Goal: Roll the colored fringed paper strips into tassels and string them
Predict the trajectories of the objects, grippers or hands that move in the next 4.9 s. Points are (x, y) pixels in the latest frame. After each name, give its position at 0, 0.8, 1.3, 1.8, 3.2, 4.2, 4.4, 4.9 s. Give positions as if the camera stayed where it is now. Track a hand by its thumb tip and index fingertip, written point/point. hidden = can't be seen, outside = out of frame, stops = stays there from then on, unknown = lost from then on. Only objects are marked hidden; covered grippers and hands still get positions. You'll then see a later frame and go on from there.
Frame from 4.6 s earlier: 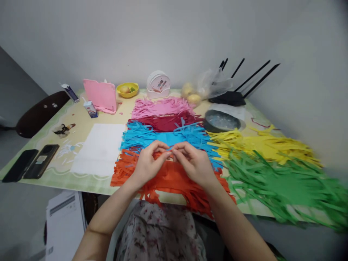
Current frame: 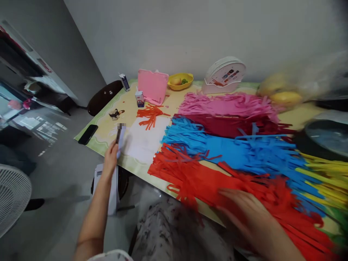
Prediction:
orange fringed paper tassel: hidden (228, 186) (198, 156) (154, 132) (255, 163) (241, 168) (246, 169) (251, 164)
left hand: (118, 144)/(119, 140) (235, 205)/(234, 200) (188, 154)/(188, 150) (158, 136)/(155, 132) (213, 154)/(234, 159) (219, 182)/(249, 159) (237, 170)/(222, 172) (238, 165)/(219, 166)
right hand: (220, 209)/(218, 195) (236, 192)/(231, 194) (218, 197)/(210, 187) (239, 203)/(235, 185) (317, 178)/(298, 177) (256, 176)/(280, 186) (257, 176)/(279, 185) (264, 172)/(273, 183)

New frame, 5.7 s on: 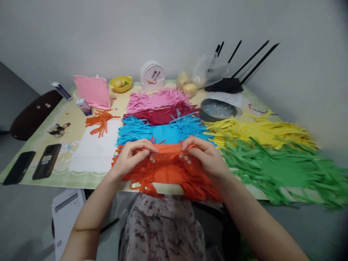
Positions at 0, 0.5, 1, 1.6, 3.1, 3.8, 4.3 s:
orange fringed paper tassel: (169, 149) (167, 150) (169, 152) (168, 152) (164, 149) (140, 122) (150, 124)
left hand: (154, 151)/(158, 155) (155, 149)/(152, 151) (155, 154)/(161, 153) (157, 154)/(156, 155) (157, 153)/(164, 151) (136, 118)/(138, 118) (145, 123)/(146, 122)
right hand: (184, 147)/(183, 151) (180, 151)/(178, 151) (183, 152)/(179, 153) (179, 153)/(178, 153) (165, 159)/(164, 159) (197, 95)/(191, 97) (196, 104)/(199, 101)

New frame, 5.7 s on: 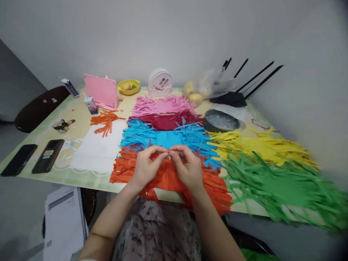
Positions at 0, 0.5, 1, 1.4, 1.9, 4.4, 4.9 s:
orange fringed paper tassel: (167, 155) (173, 162) (174, 165) (174, 168) (175, 167) (88, 148) (88, 148)
left hand: (167, 153)/(169, 155) (174, 162)/(171, 163) (173, 166)/(173, 167) (173, 168)/(174, 167) (173, 167)/(172, 165) (32, 160)/(15, 163) (95, 128)/(93, 120)
right hand: (170, 153)/(168, 153) (175, 155)/(172, 162) (176, 157)/(176, 163) (174, 162)/(175, 165) (176, 164)/(174, 165) unknown

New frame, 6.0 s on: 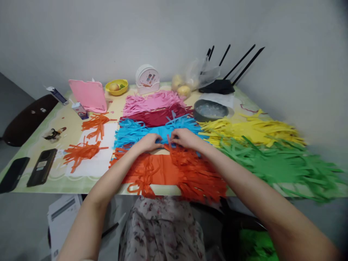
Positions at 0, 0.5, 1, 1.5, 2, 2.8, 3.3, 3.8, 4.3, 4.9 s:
blue fringed paper sheet: (165, 136) (161, 132) (98, 96) (162, 126) (167, 139) (167, 146) (169, 151) (165, 148) (163, 146) (166, 151)
left hand: (163, 146)/(162, 143) (156, 129)/(157, 128) (82, 95)/(79, 98) (151, 141)/(153, 142) (145, 147)/(154, 144) (139, 156)/(152, 159) (158, 164)/(159, 154) (154, 157)/(145, 160) (148, 150)/(144, 152) (155, 153)/(152, 154)
right hand: (171, 139)/(172, 142) (159, 145)/(155, 140) (168, 130)/(164, 123) (161, 150)/(156, 126) (188, 147)/(174, 138) (186, 153)/(179, 158) (189, 153)/(186, 166) (175, 156)/(167, 143) (176, 149)/(176, 149) (176, 153)/(174, 153)

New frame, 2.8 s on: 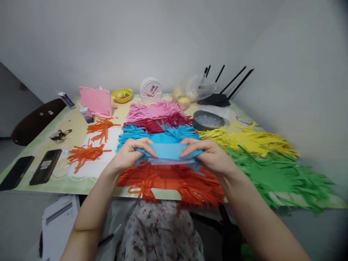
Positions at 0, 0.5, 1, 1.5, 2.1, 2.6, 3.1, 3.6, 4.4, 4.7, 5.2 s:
blue fringed paper sheet: (169, 151) (170, 155) (166, 153) (165, 150) (167, 154) (167, 154) (165, 155) (166, 155) (166, 159) (167, 158) (164, 161)
left hand: (144, 155)/(155, 159) (161, 163)/(162, 154) (157, 157)/(149, 160) (152, 150)/(148, 152) (158, 154)/(156, 155) (148, 156)/(156, 158) (154, 155)/(155, 149) (154, 154)/(157, 154) (156, 158)/(154, 160) (155, 159)/(161, 158) (156, 162)/(161, 160)
right hand: (187, 154)/(180, 158) (189, 155)/(186, 166) (177, 157)/(170, 146) (178, 151)/(178, 151) (178, 154)/(176, 154) (181, 154)/(180, 156) (176, 156)/(172, 152) (178, 155)/(173, 154) (176, 159)/(174, 158) (176, 159)/(172, 158) (178, 165)/(168, 169)

